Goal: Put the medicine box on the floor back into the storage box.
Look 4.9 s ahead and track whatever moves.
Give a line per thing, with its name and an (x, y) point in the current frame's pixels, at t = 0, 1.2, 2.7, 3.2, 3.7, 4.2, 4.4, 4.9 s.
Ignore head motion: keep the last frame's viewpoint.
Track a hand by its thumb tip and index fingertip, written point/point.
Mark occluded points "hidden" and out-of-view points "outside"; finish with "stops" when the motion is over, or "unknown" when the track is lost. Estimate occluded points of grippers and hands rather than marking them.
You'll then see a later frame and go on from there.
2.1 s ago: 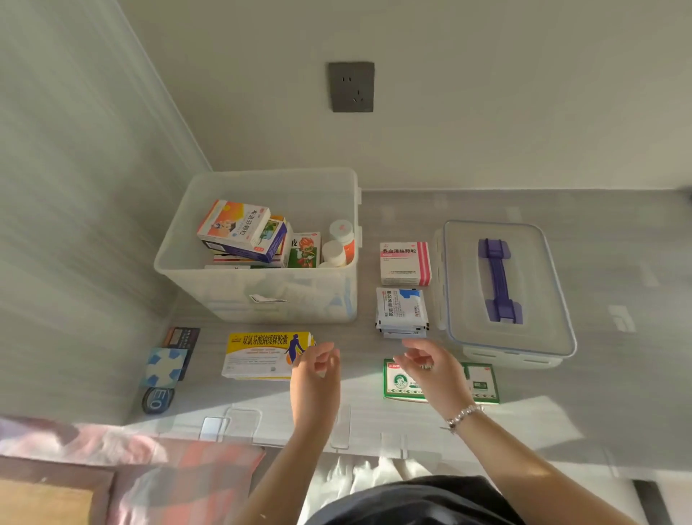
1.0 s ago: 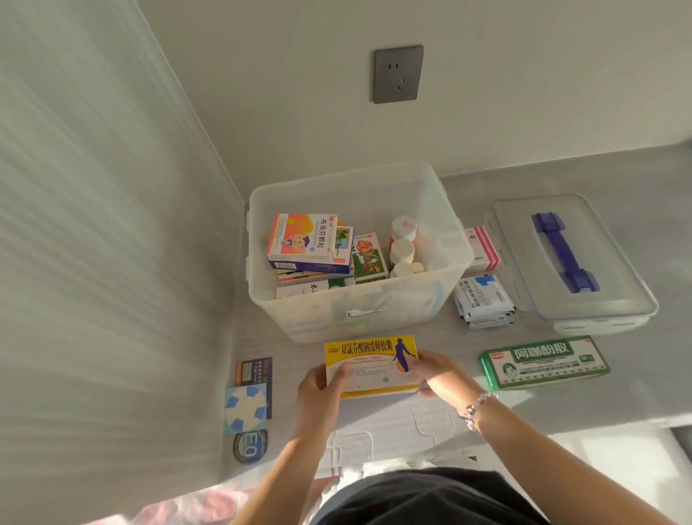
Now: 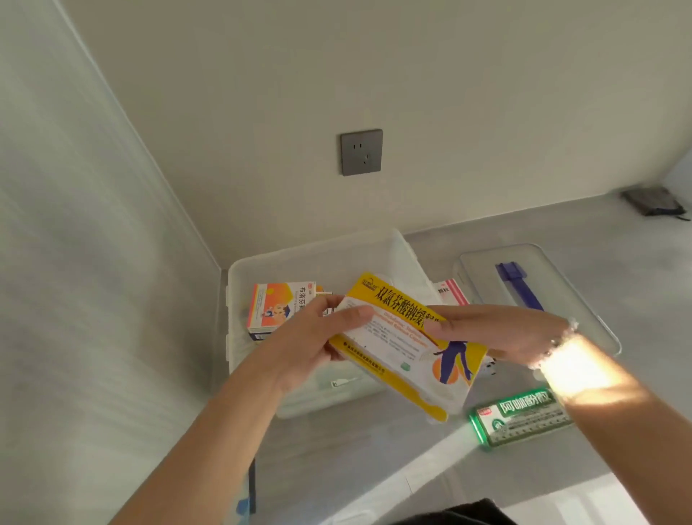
stack of yellow and white medicine boxes: (409, 343) (353, 296) (352, 307) stops
left hand: (370, 316)/(363, 306) (320, 311)/(329, 285) (320, 309)/(327, 283) (321, 309)/(328, 284) (321, 306)/(329, 283) (323, 306)/(328, 282) (330, 296)/(334, 275) (456, 292)/(467, 283)
right hand: (409, 325)/(388, 326) (350, 289)/(350, 296) (351, 303)/(346, 300) (350, 303)/(351, 308) (345, 301)/(351, 313) (347, 295)/(364, 305) (350, 274)/(361, 285) (484, 289)/(471, 278)

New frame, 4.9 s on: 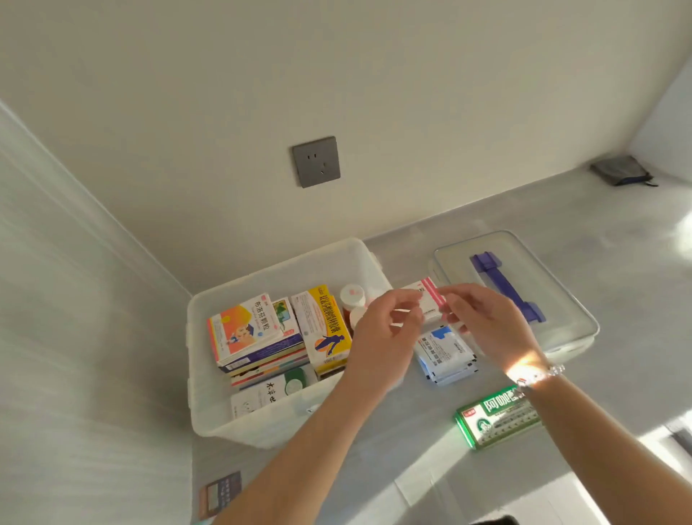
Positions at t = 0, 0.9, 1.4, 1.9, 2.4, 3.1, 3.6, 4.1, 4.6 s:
white and pink medicine box: (425, 299) (425, 299) (427, 297) (478, 261) (382, 281) (321, 301) stops
left hand: (418, 309)/(428, 298) (438, 328)/(414, 324) (429, 312)/(418, 304) (466, 273)/(453, 272) (365, 299)/(346, 286) (299, 310)/(292, 299) (291, 311)/(277, 303) (340, 290)/(345, 279) (457, 317)/(462, 306)
right hand: (450, 299)/(435, 289) (461, 326)/(452, 317) (449, 311)/(442, 311) (506, 264)/(517, 262) (419, 291)/(411, 262) (336, 304)/(348, 287) (329, 300)/(345, 296) (374, 287)/(364, 271) (479, 324)/(471, 319)

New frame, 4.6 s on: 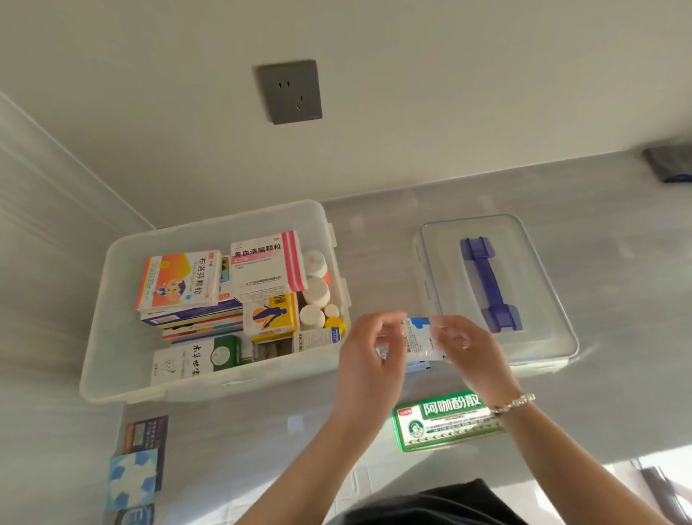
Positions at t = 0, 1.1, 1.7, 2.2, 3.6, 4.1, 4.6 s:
bunch of white and blue sachets: (416, 342) (390, 345) (416, 314) (333, 263) (266, 349) (262, 351) (253, 344)
left hand: (399, 325)/(409, 313) (399, 345)/(387, 339) (421, 322)/(408, 300) (306, 256)/(284, 217) (231, 348)/(243, 338) (237, 347)/(237, 347) (224, 329)/(235, 329)
right hand: (433, 328)/(428, 320) (409, 342)/(407, 327) (436, 305)/(426, 297) (328, 270)/(338, 236) (245, 335)/(246, 332) (251, 345)/(244, 336) (244, 331)/(238, 327)

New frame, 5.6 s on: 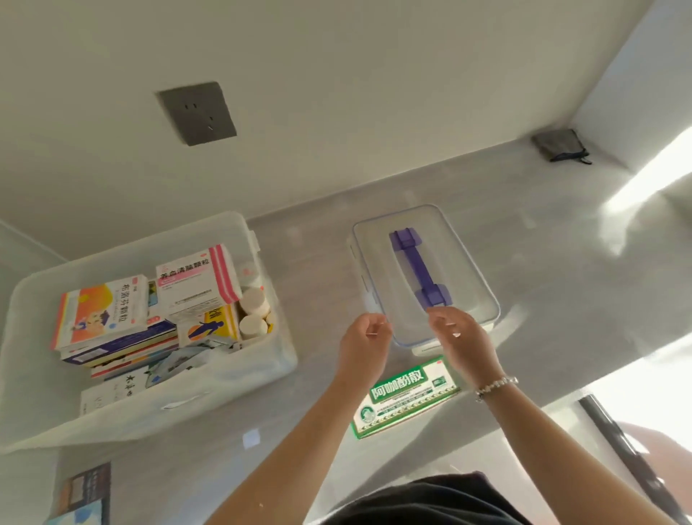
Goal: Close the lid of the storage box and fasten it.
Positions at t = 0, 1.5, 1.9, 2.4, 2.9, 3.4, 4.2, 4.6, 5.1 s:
clear lid with purple handle: (422, 272) (364, 191) (195, 276) (167, 320) (157, 305) (157, 301) (152, 306) (150, 308) (138, 311)
left hand: (388, 323)/(390, 320) (355, 266)/(328, 247) (17, 327)/(37, 304) outside/(17, 366) (12, 360)/outside (17, 353)/(12, 379) (20, 354)/(39, 336) (19, 347)/(45, 338) outside/(15, 351)
right hand: (433, 318)/(425, 311) (461, 241)/(440, 226) (329, 264)/(309, 250) (258, 264)/(259, 252) (229, 233)/(249, 210) (230, 226)/(246, 207) (247, 263)/(264, 272) (251, 261)/(263, 290) (246, 289)/(262, 283)

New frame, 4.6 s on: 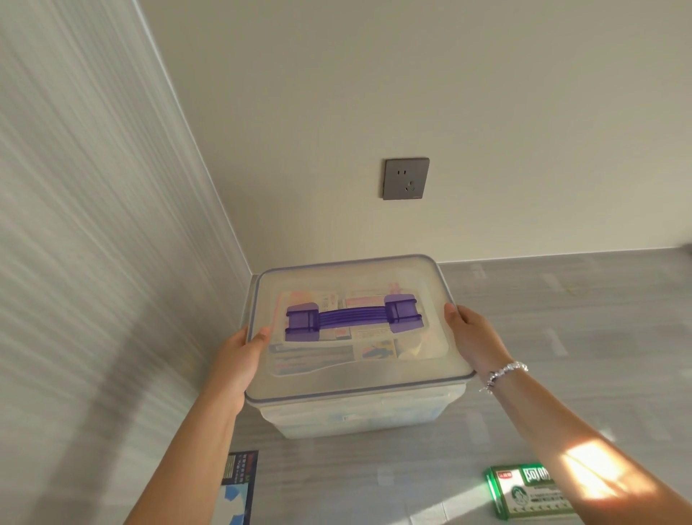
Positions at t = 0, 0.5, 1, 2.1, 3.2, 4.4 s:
left hand: (267, 324)/(274, 323) (266, 336)/(260, 327) (327, 404)/(310, 354) (330, 401)/(311, 357) (343, 266)/(319, 269) (339, 251)/(335, 263)
right hand: (447, 304)/(448, 333) (446, 327)/(447, 326) (409, 397)/(413, 341) (402, 393)/(411, 345) (356, 261)/(371, 263) (373, 247)/(369, 250)

